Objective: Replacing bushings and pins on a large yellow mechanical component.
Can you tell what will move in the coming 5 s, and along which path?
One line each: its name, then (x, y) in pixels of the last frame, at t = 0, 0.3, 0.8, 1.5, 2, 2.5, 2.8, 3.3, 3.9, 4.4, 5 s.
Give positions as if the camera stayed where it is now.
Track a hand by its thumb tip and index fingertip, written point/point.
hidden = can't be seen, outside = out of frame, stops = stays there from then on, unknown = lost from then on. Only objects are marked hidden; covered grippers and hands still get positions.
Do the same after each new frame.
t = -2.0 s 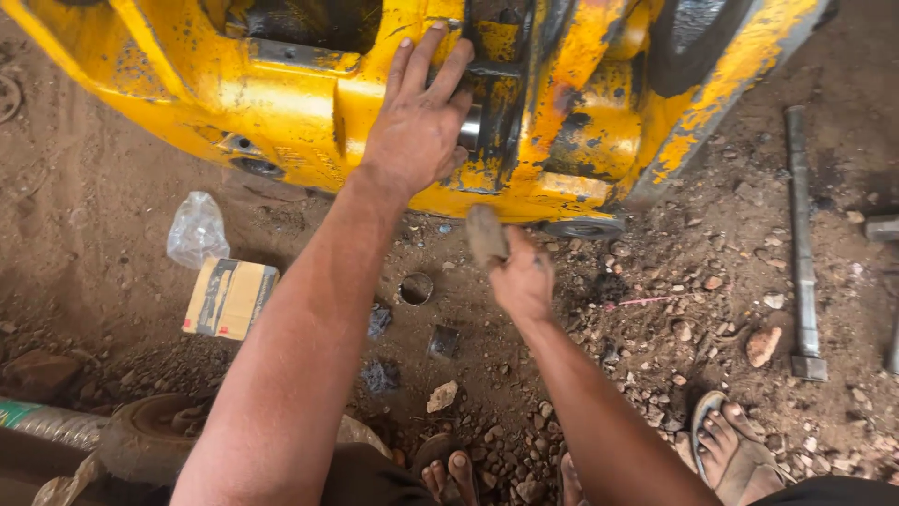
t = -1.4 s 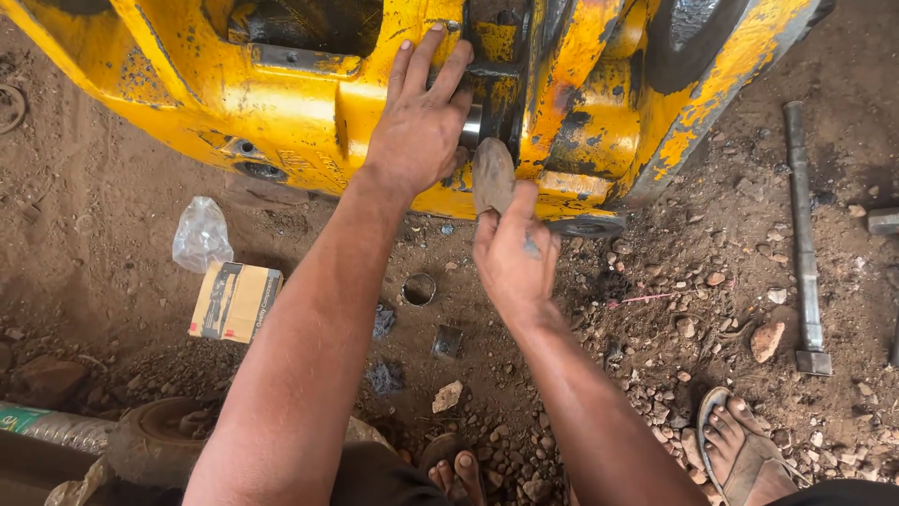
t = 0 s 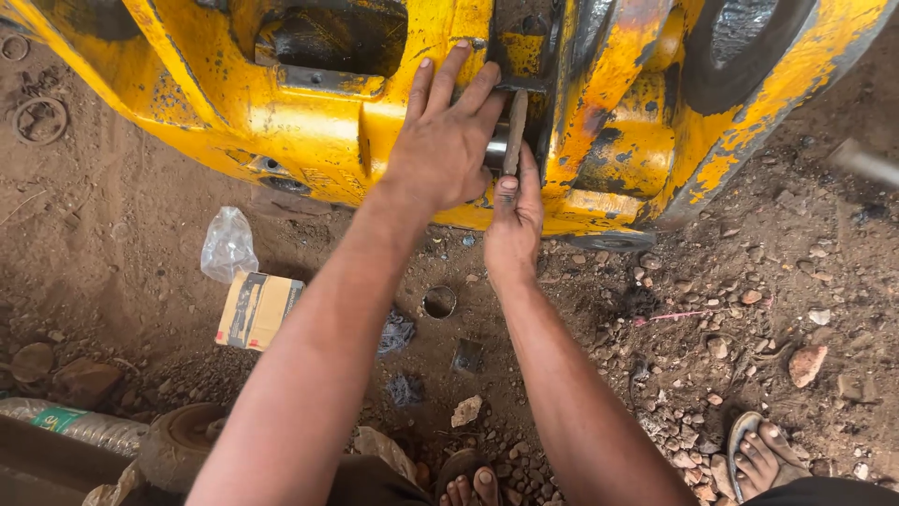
round flat metal disc: (515, 134) (514, 138) (519, 147) (512, 150) (521, 168) (517, 160) (518, 157) (526, 177) (504, 122) (507, 110) (507, 103)
long steel rod with hex head: (871, 166) (871, 166) (871, 166) (871, 166) (871, 166) (871, 166) (871, 166) (871, 166) (871, 166) (871, 166) (762, 185)
left hand: (484, 165)/(499, 98) (498, 169)/(536, 113) (495, 172)/(531, 119) outside (396, 17)/(382, 53) (393, 13)/(381, 52) (392, 9)/(380, 48) (395, 8)/(383, 47) (455, 146)/(455, 162) (516, 117)/(517, 166) (514, 108)/(511, 153)
right hand: (504, 173)/(514, 136) (506, 176)/(515, 136) (515, 181)/(517, 155) (502, 189)/(507, 169) (501, 211)/(506, 183) (498, 201)/(504, 178) (499, 199)/(501, 182) (508, 220)/(512, 204) (488, 163)/(499, 139) (503, 174)/(498, 152) (758, 217)/(754, 197)

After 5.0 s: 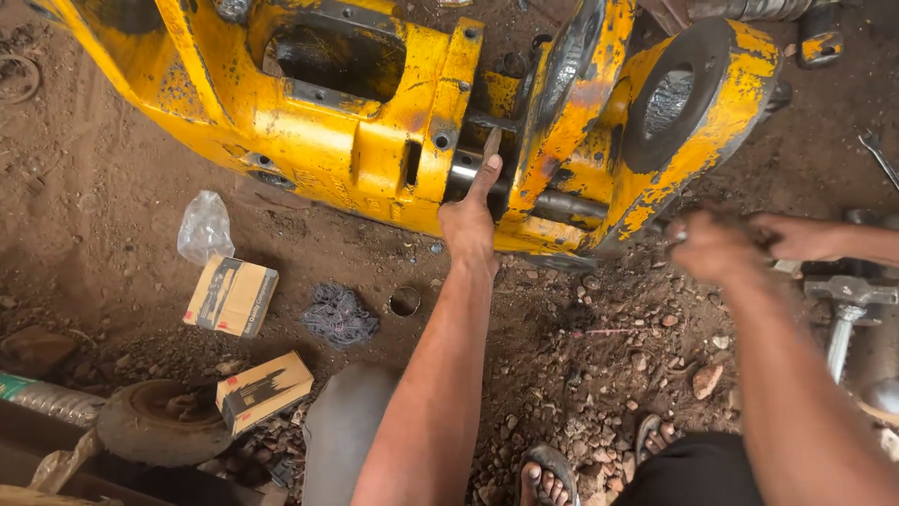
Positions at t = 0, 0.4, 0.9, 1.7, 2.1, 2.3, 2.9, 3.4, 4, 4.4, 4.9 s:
long steel rod with hex head: (671, 231) (665, 230) (660, 228) (674, 226) (665, 227) (664, 226) (663, 219) (687, 217) (694, 198) (694, 195) (699, 190)
left hand: (496, 159)/(489, 189) (494, 156)/(480, 198) (489, 156)/(485, 193) (495, 154)/(482, 194) (488, 158)/(483, 197) (481, 157)/(480, 182) (492, 171)/(472, 201) (484, 201)/(480, 178) (491, 192)/(494, 139) (492, 224)/(494, 216) (477, 212)/(477, 200)
right hand: (669, 254)/(668, 239) (655, 235)/(661, 240) (652, 233)/(663, 237) (662, 233)/(672, 232) (662, 234)/(674, 230) (671, 254)/(668, 261) (637, 223)/(658, 210) (643, 216)/(668, 204) (664, 202)/(677, 196) (665, 198)/(678, 202) (671, 214)/(695, 206)

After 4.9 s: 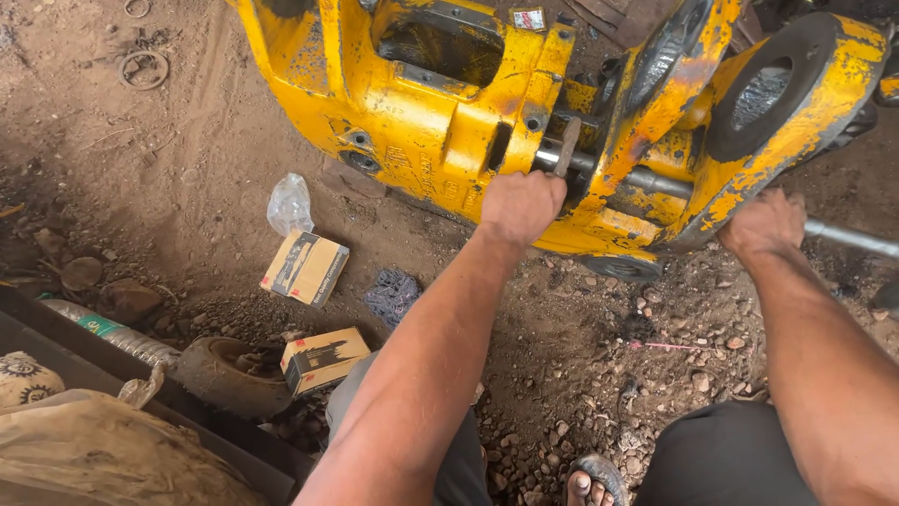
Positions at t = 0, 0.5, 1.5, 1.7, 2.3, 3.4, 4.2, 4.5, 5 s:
long steel rod with hex head: (759, 215) (757, 224) (746, 220) (749, 225) (744, 225) stops
left hand: (544, 199)/(544, 190) (538, 195)/(536, 187) (503, 129)/(490, 123) (471, 131)/(469, 87) (472, 134)/(468, 84) (546, 218)/(567, 157) (558, 208)/(562, 183) (546, 227)/(568, 166) (548, 221)/(566, 164)
right hand: (729, 235)/(754, 230) (724, 227)/(735, 225) (722, 226)/(733, 218) (719, 221)/(726, 214) (718, 220)/(729, 198) (710, 224)/(706, 198) (709, 221)/(717, 204) (708, 224)/(719, 212) (710, 213)/(719, 215)

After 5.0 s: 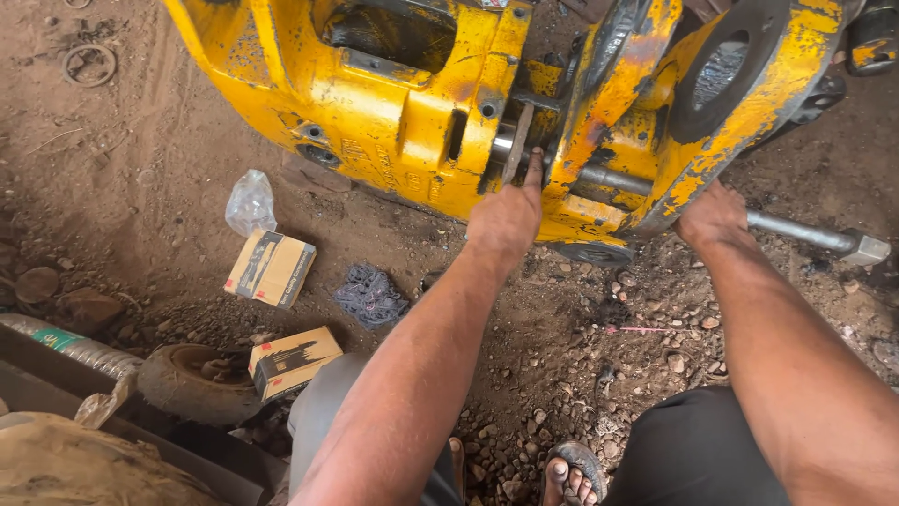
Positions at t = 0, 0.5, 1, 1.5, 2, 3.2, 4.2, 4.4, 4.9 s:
long steel rod with hex head: (711, 207) (709, 204) (711, 205) (698, 205) (692, 212) (688, 213) (687, 210) (690, 212) (670, 233)
left hand: (518, 208)/(533, 149) (514, 215)/(532, 150) (514, 219)/(531, 150) (510, 222)/(530, 146) (514, 216)/(527, 147) (512, 216)/(513, 150) (466, 172)/(436, 171) (406, 122)/(394, 136) (415, 21)/outside
right hand: (683, 192)/(692, 193) (675, 197)/(684, 203) (675, 202)/(687, 192) (678, 196)/(683, 196) (674, 213)/(673, 190) (703, 228)/(716, 214) (699, 229)/(713, 219) (704, 230)/(717, 223) (682, 249)/(689, 214)

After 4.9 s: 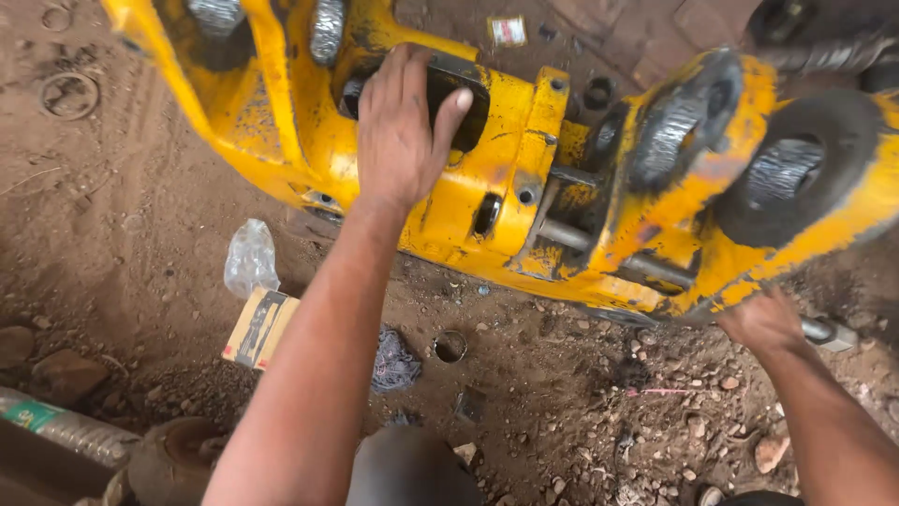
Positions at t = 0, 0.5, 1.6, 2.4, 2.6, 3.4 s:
round flat metal disc: (538, 225) (538, 225) (538, 225) (522, 381) (516, 373) (544, 338)
long steel rod with hex head: (695, 287) (765, 382) (717, 411) stops
left hand: (458, 93)/(415, 53) (467, 121)/(427, 82) (455, 115)/(416, 89) (463, 120)/(424, 91) (461, 122)/(420, 91) unknown
right hand: (707, 305)/(716, 269) (767, 385)/(770, 356) (510, 304)/(553, 227) (535, 378)/(520, 347) (539, 372)/(516, 333) (809, 421)/(792, 383)

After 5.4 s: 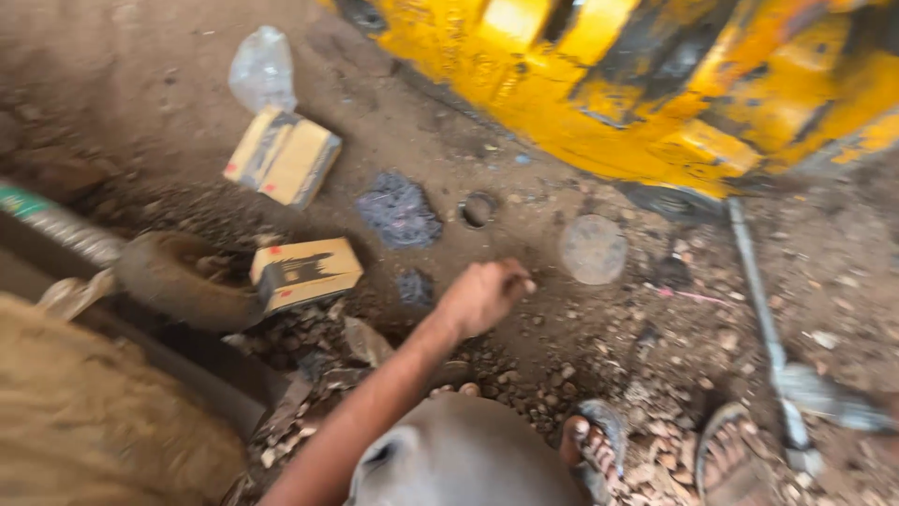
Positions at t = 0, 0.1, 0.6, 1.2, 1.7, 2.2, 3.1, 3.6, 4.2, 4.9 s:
long steel rod with hex head: (768, 330) (768, 330) (847, 367) (867, 378) (714, 266) (495, 204) (471, 203) (473, 226) (247, 125) outside
sledgehammer with steel handle: hidden (767, 383) (667, 360) stops
dark metal bushing: (514, 285) (539, 293) (544, 299) stops
left hand: (526, 284)/(519, 277) (529, 286)/(524, 276) (463, 280)/(454, 274) (483, 281)/(476, 280) (582, 368)/(578, 326) (447, 366)/(435, 354) (382, 357)/(387, 366) (416, 365)/(436, 372) (95, 257)/(164, 155) outside

